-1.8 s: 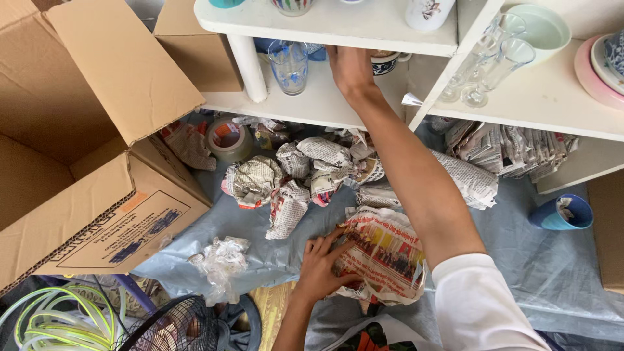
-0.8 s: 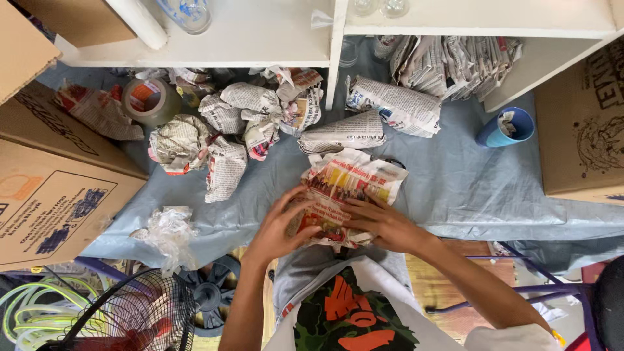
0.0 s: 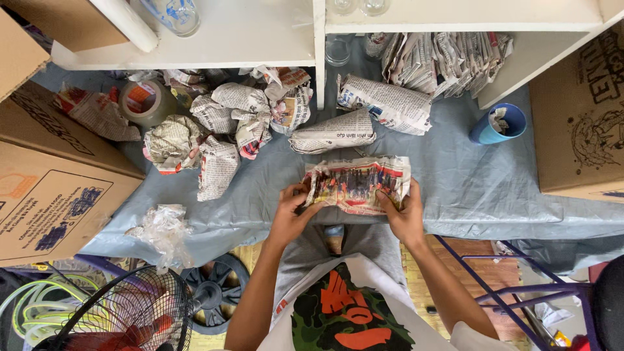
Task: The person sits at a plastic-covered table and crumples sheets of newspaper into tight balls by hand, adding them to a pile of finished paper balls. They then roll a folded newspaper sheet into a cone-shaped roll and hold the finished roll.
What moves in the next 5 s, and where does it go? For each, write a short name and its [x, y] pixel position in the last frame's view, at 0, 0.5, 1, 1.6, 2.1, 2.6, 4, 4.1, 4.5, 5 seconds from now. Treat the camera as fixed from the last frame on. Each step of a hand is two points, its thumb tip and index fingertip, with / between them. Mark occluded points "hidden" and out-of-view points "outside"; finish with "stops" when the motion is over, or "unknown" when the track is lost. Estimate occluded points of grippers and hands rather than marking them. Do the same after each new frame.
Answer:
newspaper sheet with red and yellow print: [357, 185] [353, 190] [349, 189] [337, 196] [334, 194] [336, 189] [336, 200] [338, 201] [336, 198] [342, 202]
left hand: [322, 208]/[313, 201] [309, 193]/[303, 190] [310, 191]/[303, 187] [300, 210]/[327, 196] [323, 199]/[323, 200] [327, 179]/[317, 189] [328, 233]/[318, 192] [329, 224]/[318, 188] [327, 199]/[315, 179] [327, 227]/[338, 197]
right hand: [380, 193]/[396, 174] [348, 210]/[344, 185] [322, 227]/[324, 197] [350, 237]/[345, 226] [356, 207]/[356, 204] [348, 193]/[350, 176] [355, 216]/[357, 203] [356, 212]/[361, 198] [357, 210]/[349, 191] [356, 229]/[351, 204]

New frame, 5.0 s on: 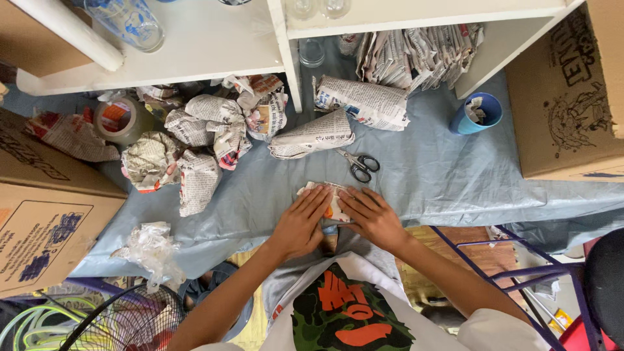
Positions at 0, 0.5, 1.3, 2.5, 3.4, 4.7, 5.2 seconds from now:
newspaper sheet with red and yellow print: [331, 202] [335, 154] hidden hidden hidden hidden hidden
cone-shaped newspaper roll: [313, 136] [313, 136] [313, 136] [313, 136] [313, 136] [298, 210] [275, 235]
left hand: [319, 229]/[326, 198] [319, 169]/[323, 153] [379, 20]/[376, 23] [397, 40]/[376, 40] [383, 13]/[373, 19] [318, 226]/[330, 196] [283, 252]/[314, 193]
right hand: [348, 227]/[341, 203] [360, 34]/[344, 36] [383, 25]/[363, 24] [409, 12]/[388, 19] [373, 150]/[374, 141] [318, 188]/[317, 162] [318, 247]/[318, 218]

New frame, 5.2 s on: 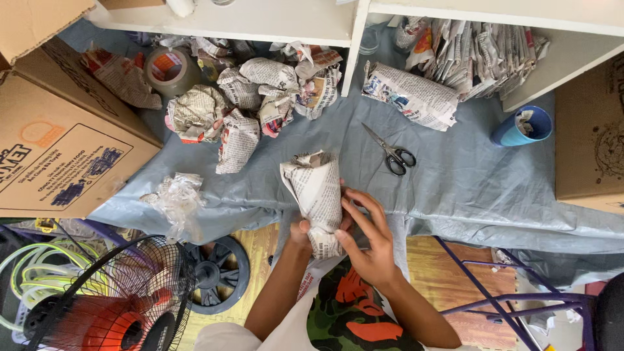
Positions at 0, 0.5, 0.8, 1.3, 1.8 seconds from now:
cone-shaped newspaper roll: [316, 202] [344, 198] [361, 195] [349, 187] [345, 187]
left hand: [305, 228]/[341, 179] [349, 242]/[331, 183] [365, 239]/[334, 172] [366, 235]/[320, 182] [364, 229]/[318, 183]
right hand: [339, 231]/[345, 202] [355, 221]/[368, 187] [375, 208]/[376, 184] [357, 222]/[373, 203] [361, 218]/[366, 208]

